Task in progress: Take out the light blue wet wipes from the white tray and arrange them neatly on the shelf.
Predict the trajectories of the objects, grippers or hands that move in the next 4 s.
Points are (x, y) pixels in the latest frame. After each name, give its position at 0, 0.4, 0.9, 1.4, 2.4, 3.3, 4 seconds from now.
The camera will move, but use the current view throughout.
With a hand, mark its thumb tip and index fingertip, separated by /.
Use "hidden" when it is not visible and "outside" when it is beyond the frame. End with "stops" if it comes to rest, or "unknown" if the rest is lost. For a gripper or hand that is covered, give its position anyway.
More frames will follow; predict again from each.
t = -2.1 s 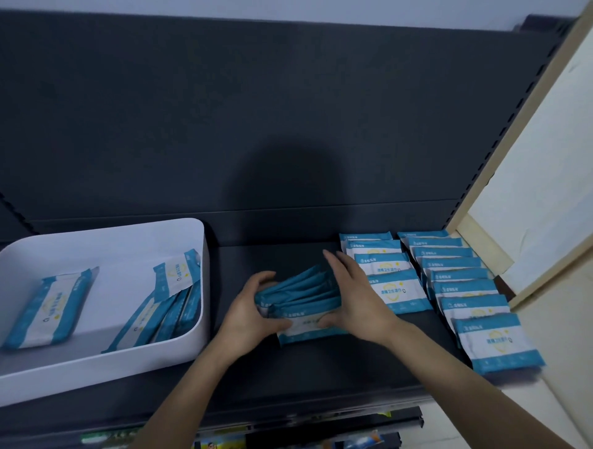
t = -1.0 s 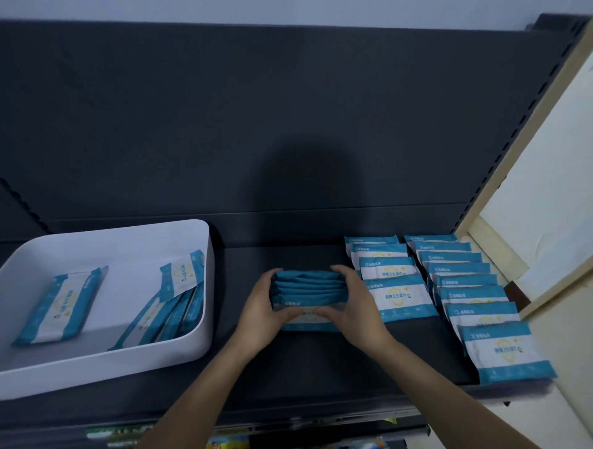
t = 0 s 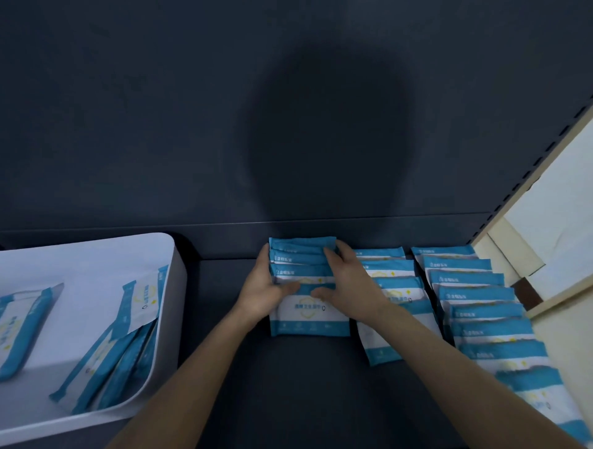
stack of light blue wet wipe packs: (306, 287) (302, 299) (298, 307) (299, 309) (305, 307) stops
left hand: (303, 281)/(292, 248) (289, 269)/(267, 245) (276, 291)/(285, 259) (274, 302)/(291, 274) (368, 282)/(359, 277) (364, 286)/(376, 259) (279, 306)/(276, 275)
right hand: (307, 289)/(325, 241) (293, 293)/(314, 250) (292, 335)/(300, 274) (290, 361)/(302, 292) (390, 346)/(381, 296) (397, 344)/(385, 300) (312, 321)/(304, 286)

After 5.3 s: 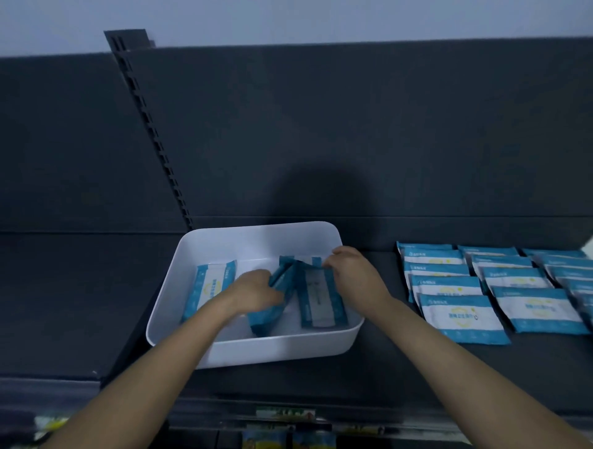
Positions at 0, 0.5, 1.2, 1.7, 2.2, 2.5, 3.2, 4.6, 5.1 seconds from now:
small bunch of light blue wet wipe packs: (273, 301) (225, 274) (180, 248) (173, 252) (167, 252) (164, 253) (162, 251) (489, 356) (467, 357)
small bunch of light blue wet wipe packs: (318, 294) (304, 285) (284, 284) (281, 283) (289, 305) (248, 285) (211, 272) outside outside
light blue wet wipe pack: (210, 289) (210, 289) (210, 289) (210, 289) (210, 289) (210, 289) (216, 279) (515, 293) (525, 297)
left hand: (282, 296)/(275, 293) (228, 285)/(220, 279) (176, 261)/(169, 255) (172, 260)/(165, 259) (166, 259)/(159, 257) (164, 259)/(157, 257) (165, 259)/(158, 256) (500, 390)/(473, 339) (454, 369)/(437, 341)
right hand: (343, 270)/(326, 266) (347, 281)/(331, 285) (278, 275)/(296, 260) (286, 278)/(290, 262) (286, 311)/(302, 286) (252, 288)/(254, 283) (228, 270)/(231, 265) (533, 323)/(539, 312) (498, 381)/(472, 320)

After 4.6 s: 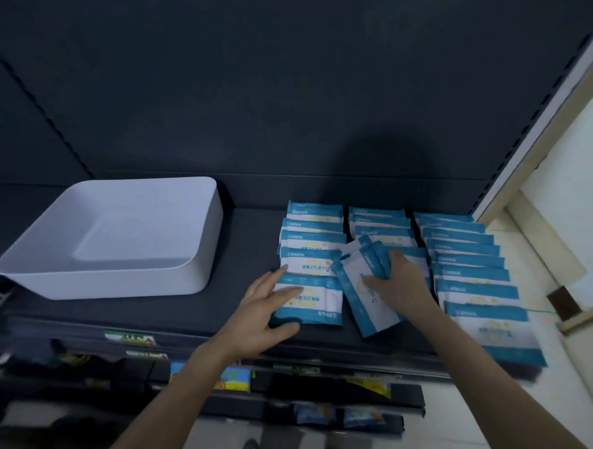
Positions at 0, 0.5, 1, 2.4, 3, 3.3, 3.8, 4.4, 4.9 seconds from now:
small bunch of light blue wet wipe packs: (309, 300) (295, 301) (278, 288) (307, 293) (315, 298) stops
small bunch of light blue wet wipe packs: (369, 287) (378, 293) (378, 293) (374, 276) (374, 282) (354, 275) (371, 287) (399, 291) (401, 290)
light blue wet wipe pack: (357, 247) (356, 250) hidden (373, 232) (364, 241) (331, 240) (350, 270) hidden hidden
left hand: (299, 326)/(302, 285) (282, 311)/(276, 287) (252, 278)/(249, 282) (303, 294)/(293, 245) (325, 297)/(319, 249) (341, 258)/(342, 249) (353, 278)/(350, 252) (392, 291)/(375, 240) (382, 284)/(367, 251)
right hand: (365, 274)/(376, 265) (311, 321)/(308, 270) (325, 263)/(332, 260) (378, 278)/(392, 264) (379, 288)/(387, 270) (363, 285)/(371, 259) (390, 293)/(385, 263) (395, 293)/(386, 250) (413, 308)/(405, 263)

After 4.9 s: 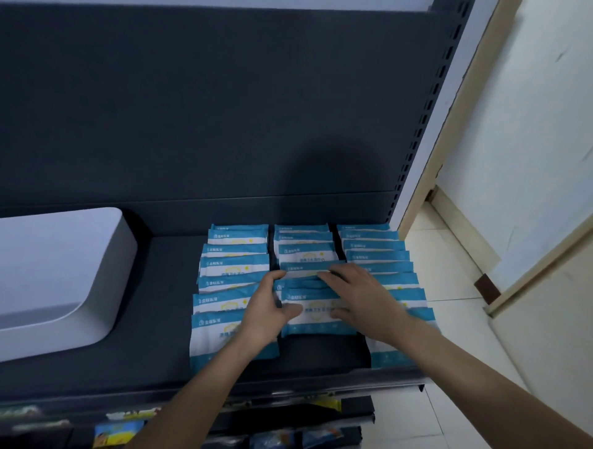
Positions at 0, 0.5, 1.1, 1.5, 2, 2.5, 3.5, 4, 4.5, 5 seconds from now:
small bunch of light blue wet wipe packs: (315, 308) (321, 324) (321, 341) (321, 341) (321, 341) (315, 341) stops
light blue wet wipe pack: hidden hidden (310, 289) (311, 271) (309, 294) (318, 298) (300, 290) stops
left hand: (301, 303)/(286, 271) (314, 297)/(285, 253) (286, 285)/(289, 268) (306, 281)/(297, 268) (295, 276)/(298, 264) (309, 290)/(312, 286) (239, 322)/(211, 279) (223, 277)/(221, 265) (231, 265)/(219, 247) (231, 246)/(224, 230)
right hand: (334, 322)/(323, 278) (319, 323)/(325, 273) (321, 301)/(318, 285) (319, 272)/(325, 267) (321, 354)/(322, 317) (320, 341)/(323, 313) (259, 353)/(273, 293) (291, 293)/(306, 263) (290, 274)/(304, 264) (256, 277)/(269, 247)

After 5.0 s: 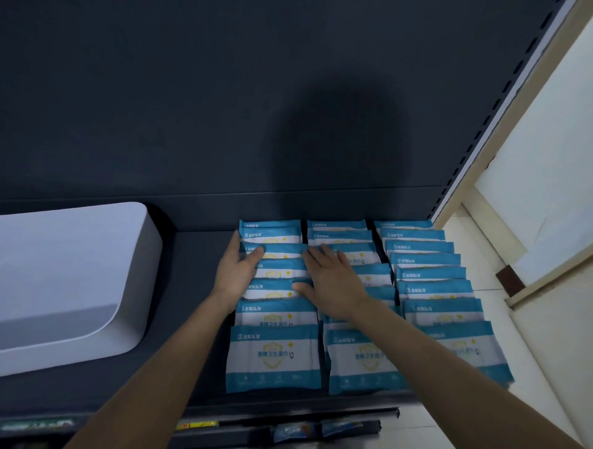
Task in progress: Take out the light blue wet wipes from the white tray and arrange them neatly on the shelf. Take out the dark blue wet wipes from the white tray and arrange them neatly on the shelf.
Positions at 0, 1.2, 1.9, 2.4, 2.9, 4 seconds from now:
white plastic tray: (70, 285) (70, 285) (70, 285) (70, 285) (70, 285) (47, 296)
left hand: (267, 247)/(256, 228) (328, 295)/(314, 254) (357, 344)/(335, 282) (326, 328)/(303, 283) (10, 319)/(1, 290) outside
right hand: (294, 281)/(304, 247) (346, 298)/(346, 282) (392, 305)/(398, 272) (338, 314)/(333, 289) (150, 318)/(154, 291) (102, 281)/(102, 245)

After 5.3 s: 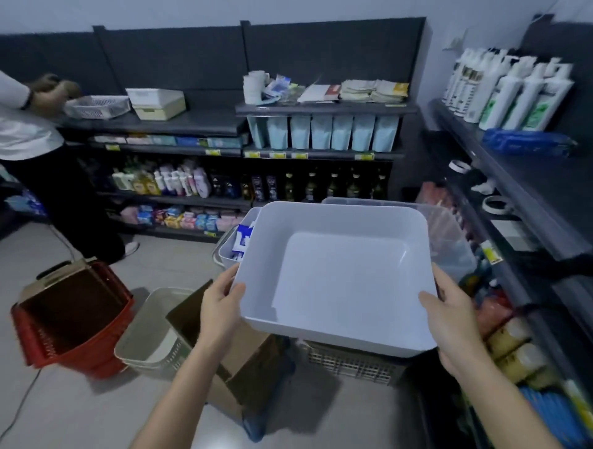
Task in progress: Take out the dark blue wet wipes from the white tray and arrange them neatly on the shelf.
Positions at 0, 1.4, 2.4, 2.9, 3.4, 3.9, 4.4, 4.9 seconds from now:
white plastic tray: (338, 276) (214, 305) stops
white tray of dark blue wet wipes: (241, 241) (241, 241) (241, 241) (261, 232) (266, 240) (267, 246) (268, 240) (259, 208)
left hand: (245, 281)/(253, 260) (165, 359)/(165, 350) (194, 266)/(184, 273) (226, 241)/(223, 250) (250, 249)/(255, 261) (259, 260)/(258, 267) (247, 246)/(254, 247) (225, 211)/(235, 215)
right hand: (420, 295)/(414, 257) (259, 285)/(245, 278) (271, 241)/(268, 241) (292, 211)/(294, 216) (286, 211)/(290, 214) (284, 216)/(286, 220) (281, 211)/(286, 217) (282, 179)/(289, 187)

